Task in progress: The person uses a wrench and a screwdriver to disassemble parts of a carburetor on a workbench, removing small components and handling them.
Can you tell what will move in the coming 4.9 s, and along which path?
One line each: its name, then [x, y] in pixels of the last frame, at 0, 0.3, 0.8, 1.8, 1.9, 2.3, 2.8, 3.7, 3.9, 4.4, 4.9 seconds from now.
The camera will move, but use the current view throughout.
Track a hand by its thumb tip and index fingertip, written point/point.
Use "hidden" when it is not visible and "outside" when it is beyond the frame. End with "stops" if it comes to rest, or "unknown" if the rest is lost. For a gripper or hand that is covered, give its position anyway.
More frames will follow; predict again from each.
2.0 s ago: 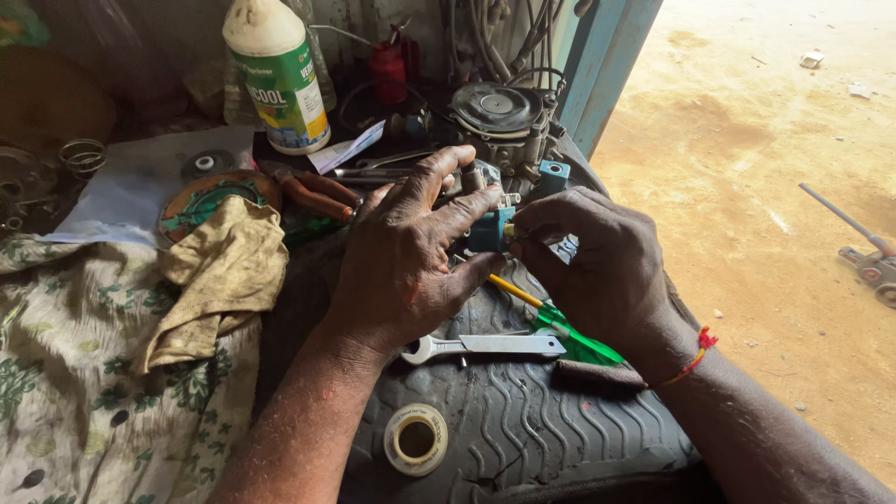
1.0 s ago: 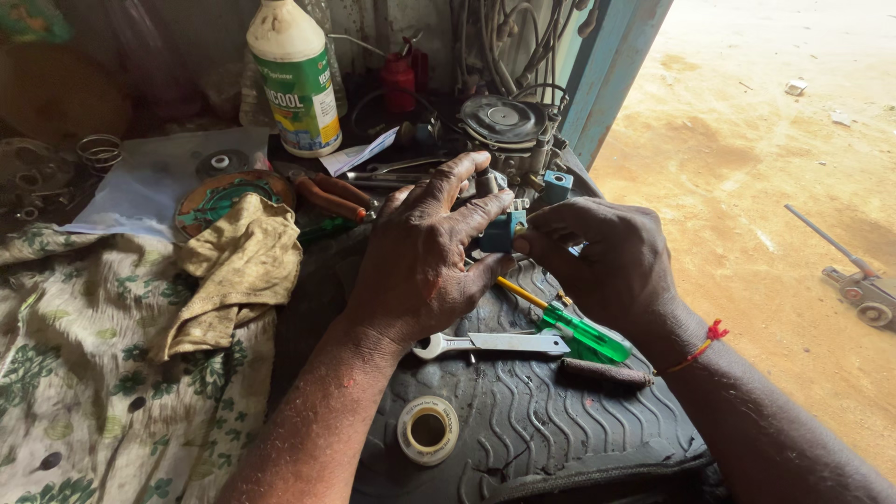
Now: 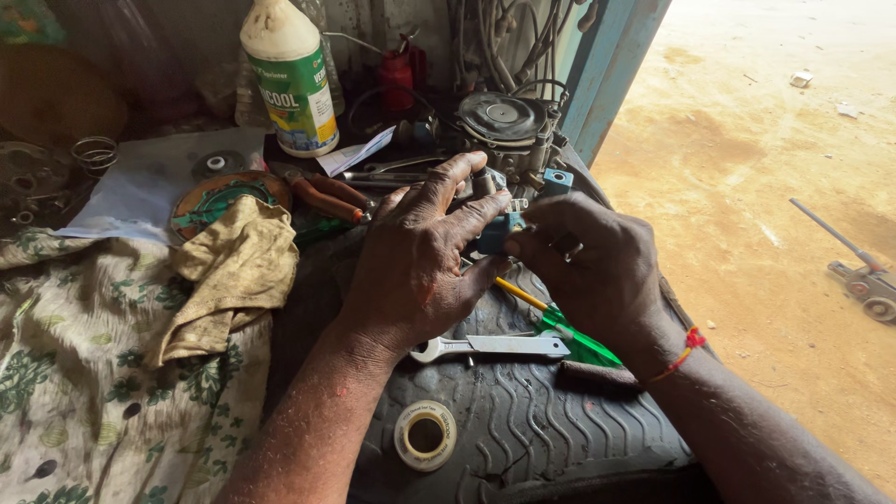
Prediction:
right hand: [511, 241]/[526, 224] [524, 243]/[522, 220] [529, 243]/[527, 226] [531, 239]/[531, 223] [531, 242]/[534, 216] [531, 245]/[529, 223] [531, 243]/[526, 225] [529, 240]/[534, 210] [527, 239]/[532, 213] [513, 224]/[552, 245] [514, 238]/[563, 256]

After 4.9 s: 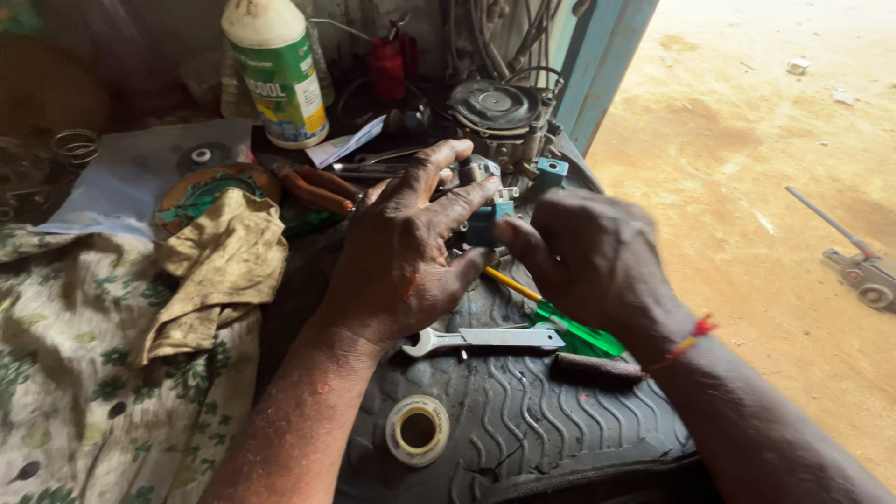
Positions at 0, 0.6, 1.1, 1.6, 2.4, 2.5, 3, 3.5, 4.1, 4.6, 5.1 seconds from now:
right hand: [506, 229]/[557, 247] [505, 228]/[538, 243] [497, 231]/[523, 227] [503, 225]/[542, 248] [494, 225]/[527, 244] [497, 223]/[528, 247] [494, 218]/[527, 232] [492, 228]/[527, 222] [499, 217]/[523, 234] [499, 230]/[522, 229] [484, 216]/[510, 222]

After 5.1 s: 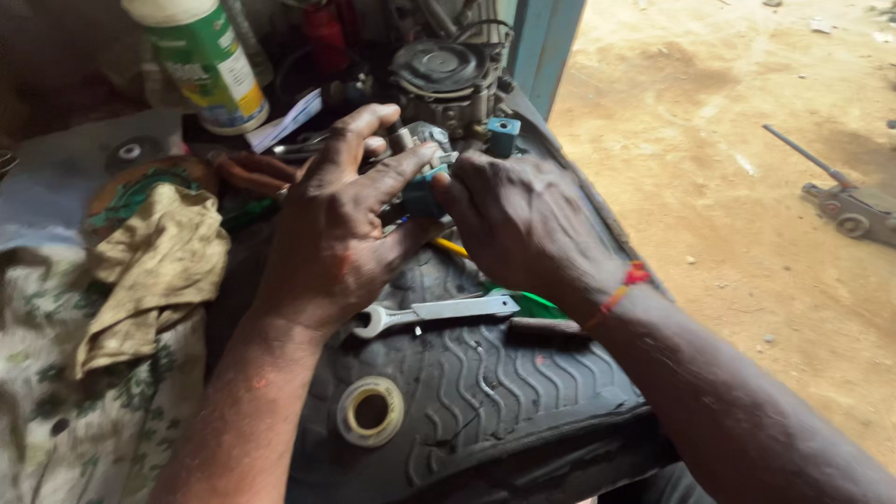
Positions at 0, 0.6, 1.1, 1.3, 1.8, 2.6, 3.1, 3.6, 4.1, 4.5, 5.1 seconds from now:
silver open-end wrench: [412, 315] [412, 315] [412, 315] [412, 315] [379, 321] [506, 132] [471, 159] [467, 170] [477, 238] [360, 85] [502, 207]
metal carburetor with blue solenoid: [424, 161] [416, 163] [421, 158] [424, 159] [426, 167] [420, 162] [416, 159] [420, 161] [417, 159] [417, 188] [407, 154]
left hand: [442, 227]/[431, 147] [438, 234]/[426, 147] [446, 230]/[434, 143] [439, 225]/[429, 144] [433, 236]/[433, 149] [448, 227]/[420, 139] [442, 227]/[421, 147] [442, 229]/[425, 148] [454, 220]/[422, 143] [454, 223]/[417, 158] [446, 208]/[398, 134]
right hand: [429, 185]/[461, 189] [438, 189]/[470, 201] [446, 194]/[477, 189] [429, 187]/[434, 163] [408, 347]/[410, 325] [540, 151]/[488, 125] [462, 168]/[470, 162] [472, 177]/[482, 171] [472, 350]/[435, 264] [357, 84]/[360, 43] [529, 277]/[526, 222]

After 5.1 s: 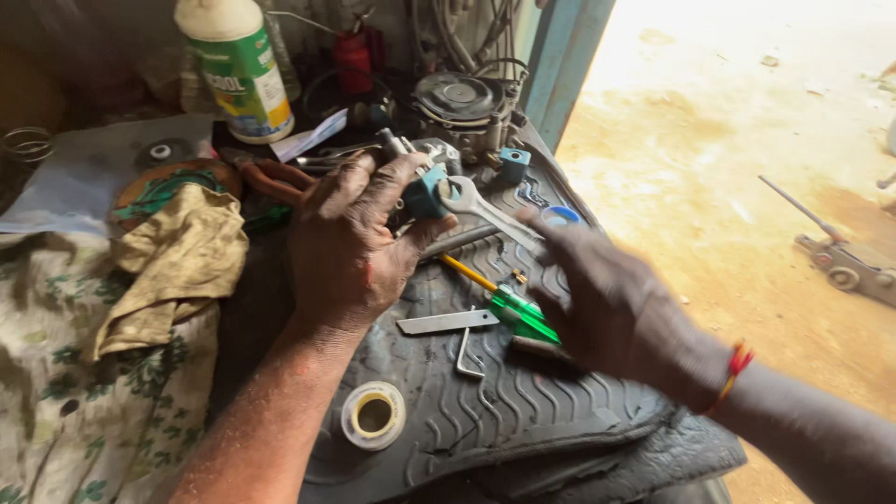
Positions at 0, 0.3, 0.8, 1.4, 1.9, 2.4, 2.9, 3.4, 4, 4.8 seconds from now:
silver open-end wrench: [510, 227] [438, 265] [486, 141] [494, 227] [460, 236] [463, 155] [448, 179] [443, 177] [497, 195] [492, 175]
metal carburetor with blue solenoid: [426, 171] [427, 176] [425, 169] [420, 165] [413, 162] [422, 177] [419, 175] [415, 186] [430, 186] [430, 181]
left hand: [458, 224]/[419, 152] [447, 221]/[426, 159] [459, 233]/[428, 161] [459, 216]/[412, 148] [456, 211]/[402, 135] [460, 219]/[401, 124] [457, 222]/[387, 119] [436, 232]/[389, 142] [445, 228]/[384, 154] [449, 228]/[386, 151]
right hand: [530, 294]/[531, 243] [414, 356]/[400, 315] [491, 43]/[499, 39] [509, 265]/[499, 222] [473, 251]/[445, 257] [443, 214]/[480, 207] [431, 198]/[473, 218] [428, 194]/[477, 220] [512, 204]/[513, 201] [488, 183]/[488, 169]

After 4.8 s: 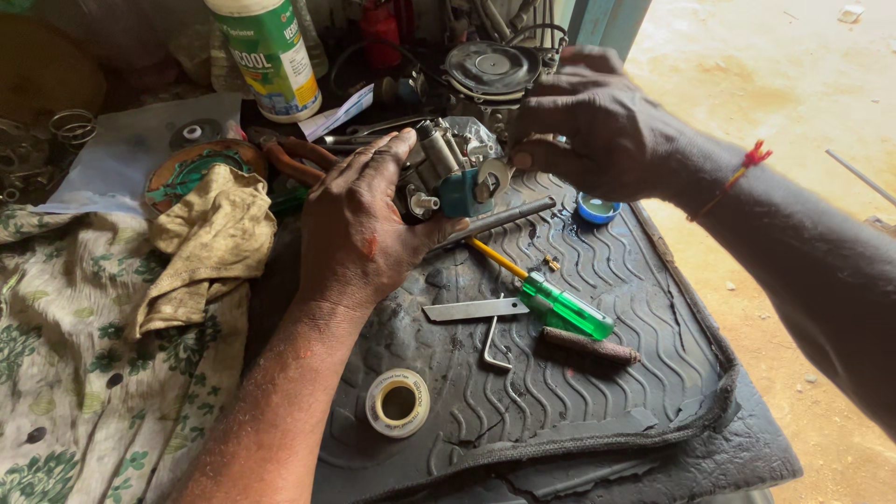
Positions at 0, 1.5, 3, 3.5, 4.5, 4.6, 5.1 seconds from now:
silver open-end wrench: [515, 158] [480, 201] [540, 257] [489, 285] [511, 171] [526, 151] [480, 222]
left hand: [470, 215]/[404, 134] [452, 208]/[400, 134] [444, 220]/[413, 127] [446, 211]/[415, 125] [435, 219]/[410, 156] [436, 213]/[413, 149] [440, 211]/[412, 131]
right hand: [511, 167]/[512, 152] [443, 228]/[494, 204] [526, 207]/[509, 229] [498, 216]/[473, 235] [517, 183]/[509, 162] [509, 182]/[532, 148] [479, 221]/[481, 182]

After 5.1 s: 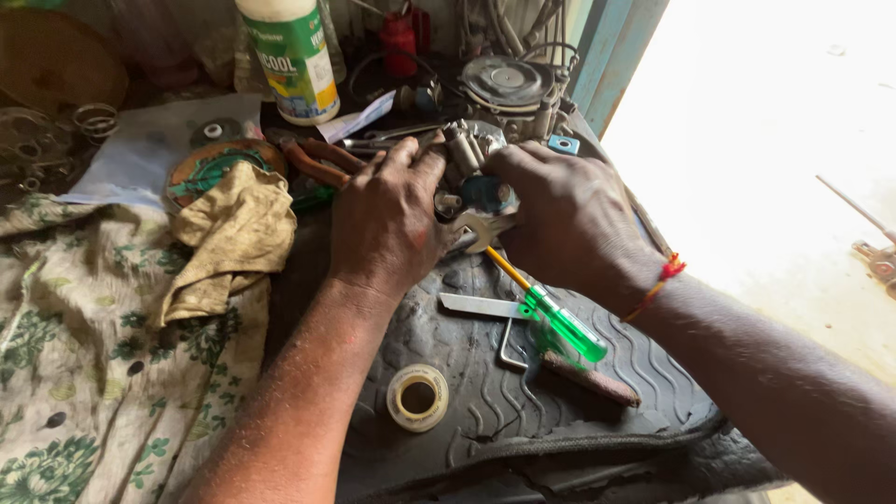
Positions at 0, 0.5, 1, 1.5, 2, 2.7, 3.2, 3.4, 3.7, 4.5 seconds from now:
silver open-end wrench: [501, 224] [514, 223] [520, 233] [510, 231] [511, 227] [571, 191] [518, 236] [524, 232] [519, 227] [684, 120]
left hand: [462, 213]/[440, 135] [462, 219]/[444, 137] [461, 220]/[440, 152] [462, 225]/[438, 158] [454, 220]/[434, 157] [460, 217]/[433, 148] [468, 221]/[430, 156] [462, 220]/[434, 153] [465, 221]/[437, 148] [459, 224]/[434, 142]
right hand: [501, 224]/[504, 186] [471, 225]/[503, 195] [490, 226]/[517, 200] [489, 225]/[510, 183] [485, 225]/[505, 181] [523, 191]/[547, 162] [477, 235]/[512, 219] [498, 230]/[504, 183] [486, 231]/[510, 207] [674, 91]/[638, 108]

